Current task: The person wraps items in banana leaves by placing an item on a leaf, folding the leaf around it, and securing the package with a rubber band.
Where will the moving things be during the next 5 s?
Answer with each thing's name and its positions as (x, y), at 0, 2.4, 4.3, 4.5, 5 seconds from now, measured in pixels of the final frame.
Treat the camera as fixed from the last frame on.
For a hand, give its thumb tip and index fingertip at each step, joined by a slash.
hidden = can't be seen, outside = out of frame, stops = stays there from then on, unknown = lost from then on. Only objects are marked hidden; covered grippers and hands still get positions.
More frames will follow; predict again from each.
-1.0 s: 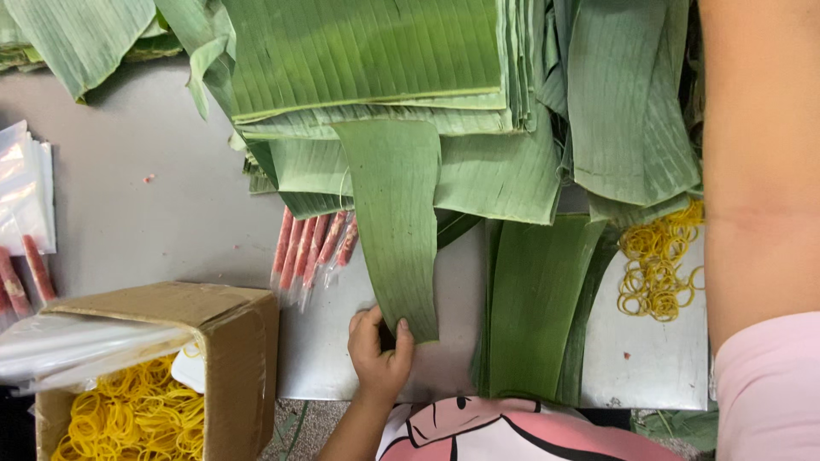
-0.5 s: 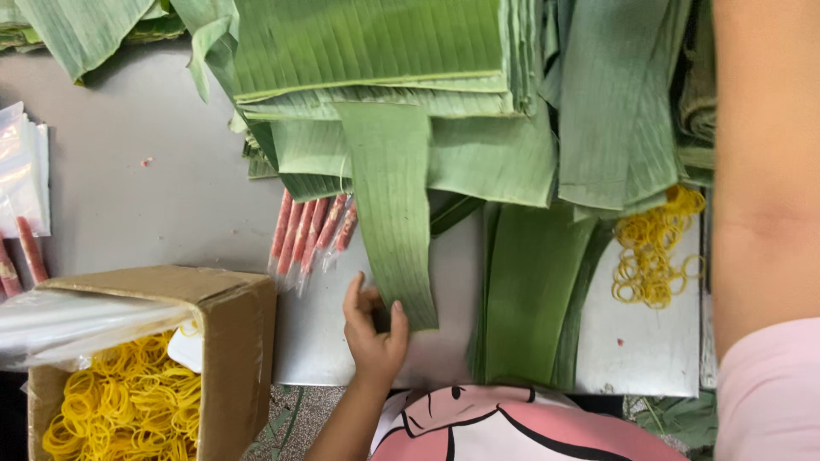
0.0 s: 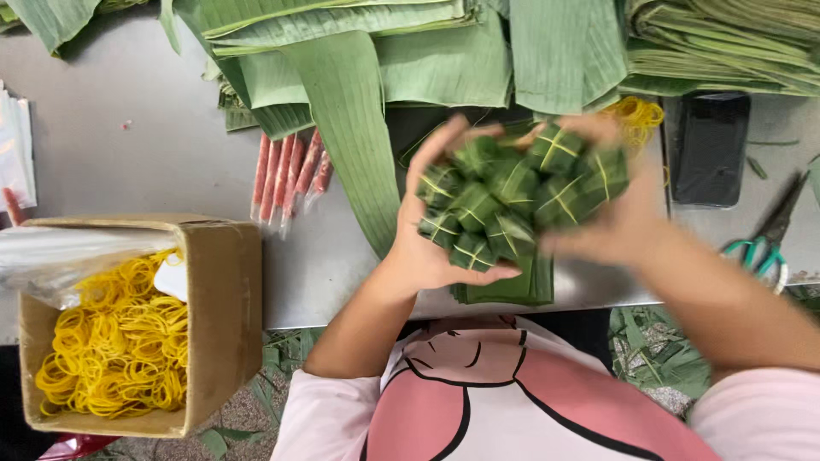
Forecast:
pale banana leaf strip: (351, 134) (347, 199) hidden hidden hidden
large banana leaf: (314, 8) (314, 8) (345, 81) (375, 89) (495, 38)
left hand: (505, 271)/(446, 139) (359, 217)/(330, 197) (302, 137)/(328, 70) (333, 89)/(341, 67) (49, 237)/(22, 229)
right hand: (544, 240)/(570, 115) (632, 63)/(625, 43) unknown

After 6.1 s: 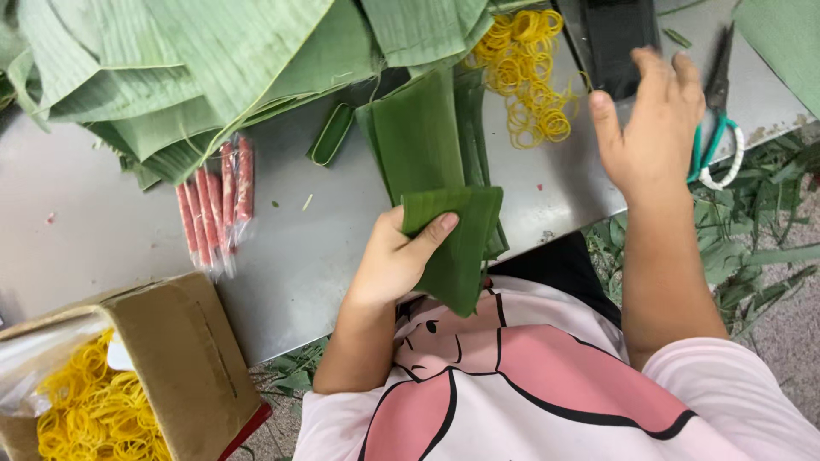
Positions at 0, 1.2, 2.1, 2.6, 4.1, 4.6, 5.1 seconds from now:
torn banana leaf strip: (455, 243) (438, 170) (414, 171) (414, 171) (413, 171) (419, 155) (416, 146)
pink meat stick in plastic: (245, 179) (245, 159) (347, 201) (393, 206) hidden hidden hidden
left hand: (450, 217)/(462, 207) (277, 181)/(251, 159) (349, 210)/(346, 201) (416, 218)/(412, 198) (424, 217)/(418, 205) (427, 201)/(422, 188) (428, 219)/(421, 200)
right hand: (586, 107)/(620, 68) (444, 226)/(420, 214) (430, 220)/(414, 194) (435, 228)/(426, 218) (455, 216)/(444, 203) (448, 199)/(440, 184) (450, 175)/(426, 151)

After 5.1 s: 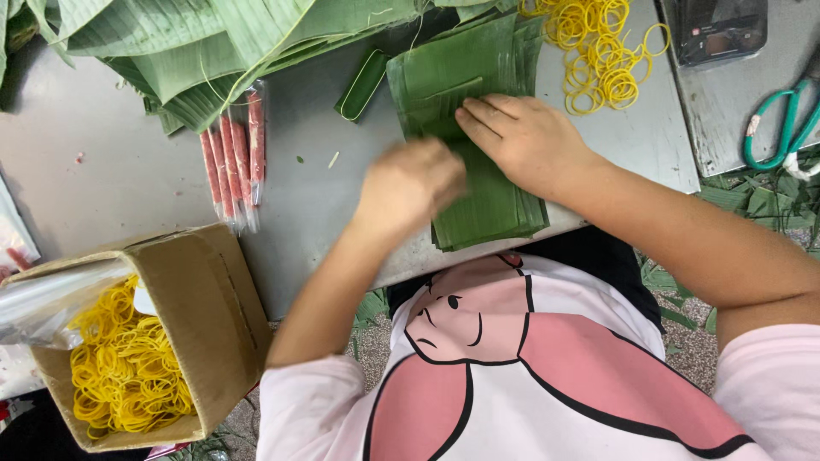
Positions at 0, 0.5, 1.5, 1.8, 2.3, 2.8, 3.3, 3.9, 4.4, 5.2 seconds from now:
torn banana leaf strip: (451, 109) (459, 178) hidden hidden hidden hidden hidden hidden hidden hidden
dark green banana leaf wrapper: (461, 122) (461, 122) (461, 149) (451, 154) (442, 153) (444, 125) (441, 90) (436, 87) (422, 127) (452, 179)
left hand: (457, 192)/(451, 170) (458, 245)/(458, 216) (455, 179)/(451, 163) (456, 206)/(450, 186) (452, 178)/(448, 160) (448, 145)/(440, 131) (446, 126)/(441, 86) (443, 113)/(426, 66) (451, 152)/(442, 118) (474, 243)/(447, 133)
right hand: (486, 144)/(461, 115) (486, 205)/(472, 180) (479, 189)/(478, 168) (475, 208)/(466, 178) (471, 188)/(467, 163) (469, 155)/(463, 129) (476, 126)/(458, 92) (461, 108)/(449, 67) (462, 161)/(463, 92) (486, 243)/(468, 164)

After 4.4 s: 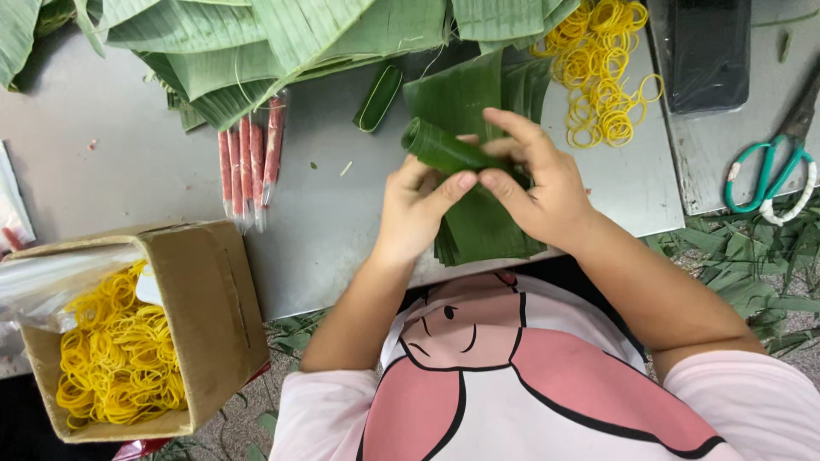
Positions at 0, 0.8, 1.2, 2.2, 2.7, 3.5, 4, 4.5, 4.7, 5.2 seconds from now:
dark green banana leaf wrapper: (459, 154) (489, 203) (508, 251) (523, 225) (525, 243) (480, 212) (466, 196) (444, 222) (464, 235) (473, 238)
yellow rubber band: hidden hidden hidden hidden hidden (505, 198) (470, 214) (468, 215) (508, 193) (505, 231)
left hand: (469, 176)/(462, 144) (486, 264)/(466, 157) (486, 261)/(515, 194) (505, 259)/(522, 196) (532, 284)/(509, 193) (474, 271)/(483, 160) (474, 242)/(453, 143) (488, 233)/(396, 175) (508, 251)/(438, 194) (496, 294)/(483, 178)
right hand: (479, 185)/(485, 122) (499, 265)/(488, 190) (490, 259)/(488, 236) (533, 208)/(519, 196) (567, 155)/(562, 138) (528, 192)/(528, 189) (493, 250)/(499, 250) (555, 217)/(499, 189) (502, 220)/(479, 173) (505, 216)/(476, 201)

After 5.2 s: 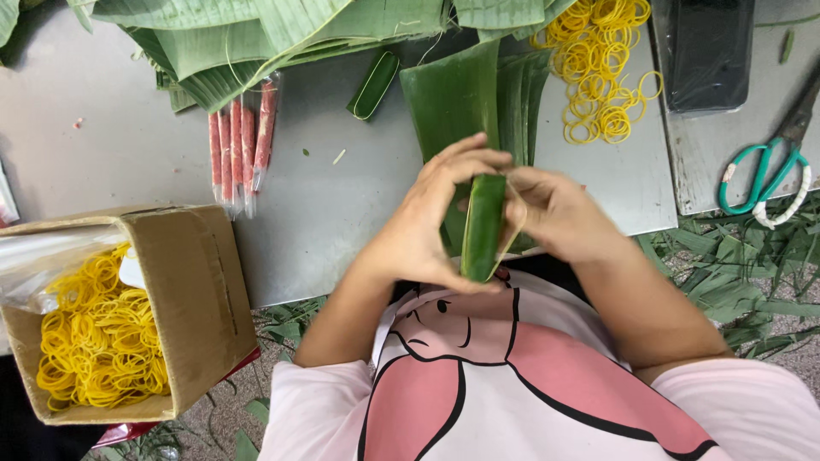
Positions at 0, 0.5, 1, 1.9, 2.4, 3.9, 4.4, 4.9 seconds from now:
large banana leaf: (292, 20) (292, 20) (292, 20) (428, 121) (593, 65) outside stops
dark green banana leaf wrapper: (483, 228) (321, 121) (312, 131) (296, 151) stops
yellow rubber band: (510, 224) (320, 121) (314, 132) (303, 153) stops
banded banana leaf package: (373, 85) (373, 85) (345, 95) (319, 139) stops
teal-handled scissors: (776, 149) (776, 149) (776, 149) (776, 149) (776, 149) (771, 150) (616, 318) (675, 313)
torn banana leaf strip: hidden hidden hidden hidden (199, 172) (405, 140) (551, 218) (605, 191)
left hand: (499, 287)/(492, 168) (350, 167)/(309, 89) (357, 127)/(314, 75) (387, 163)/(403, 140) (224, 148)/(233, 126) (476, 163)/(465, 144) (646, 192)/(635, 186) (661, 225)/(664, 211)
right hand: (511, 209)/(480, 193) (452, 96)/(427, 89) (369, 35)/(351, 20) (506, 138)/(488, 126) (587, 110)/(605, 73) (747, 199)/(789, 164) (617, 326)/(611, 294) (677, 311)/(631, 301)

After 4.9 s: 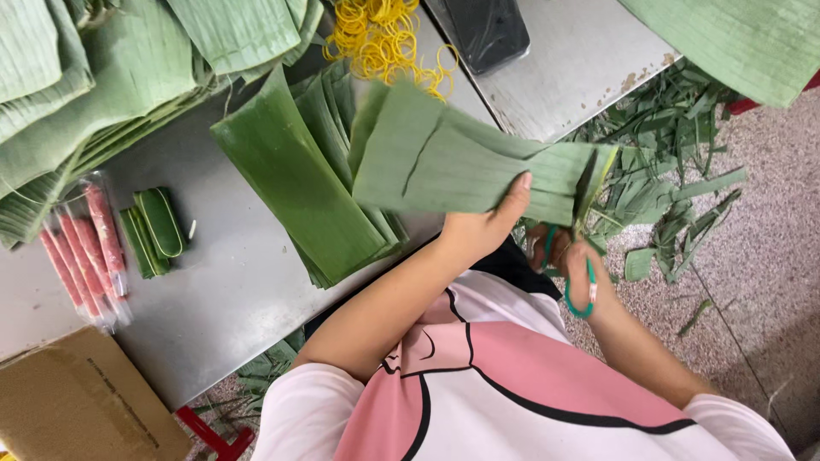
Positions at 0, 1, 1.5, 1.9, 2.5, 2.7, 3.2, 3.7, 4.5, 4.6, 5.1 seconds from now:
dark green banana leaf wrapper: (142, 241) (142, 241) (142, 241) (142, 241) (142, 241) (142, 241) (142, 241) (142, 241) (142, 241) (142, 241) (189, 257)
yellow rubber band: (175, 241) (175, 241) (175, 241) (175, 241) (175, 241) (175, 241) (175, 241) (175, 241) (175, 241) (175, 241) (213, 243)
banded banana leaf package: (160, 222) (160, 222) (160, 222) (160, 222) (160, 222) (160, 222) (160, 222) (160, 222) (160, 222) (160, 222) (218, 231)
teal-handled scissors: (574, 250) (559, 87) (555, 80) stops
torn banana leaf strip: (468, 164) (399, 148) (406, 286) (417, 306) (380, 142) (347, 190) (354, 160) (347, 174) stops
dark green banana leaf sheet: (297, 179) (297, 179) (297, 179) (297, 179) (320, 186) (296, 171) (336, 183) (355, 186) stops
bunch of pink meat sticks in plastic: (85, 256) (85, 256) (85, 256) (85, 256) (85, 256) (85, 256) (85, 256) (85, 256) (85, 256) (86, 251) (117, 249)
left hand: (521, 179)/(521, 164) (432, 214)/(448, 200) (344, 248)/(383, 226) (410, 273)/(416, 251) (323, 209)/(264, 171) (295, 202)/(269, 183) (320, 207)/(315, 206) (236, 239)/(232, 247) (133, 244)/(76, 256) (138, 226)/(50, 239) (183, 235)/(136, 224)
right hand: (573, 247)/(542, 250) (550, 129)/(569, 96) (406, 308)/(379, 304) (394, 273)/(385, 238) (401, 185)/(390, 154) (367, 209)/(336, 189) (359, 215)/(332, 198) (370, 230)/(331, 222) stops

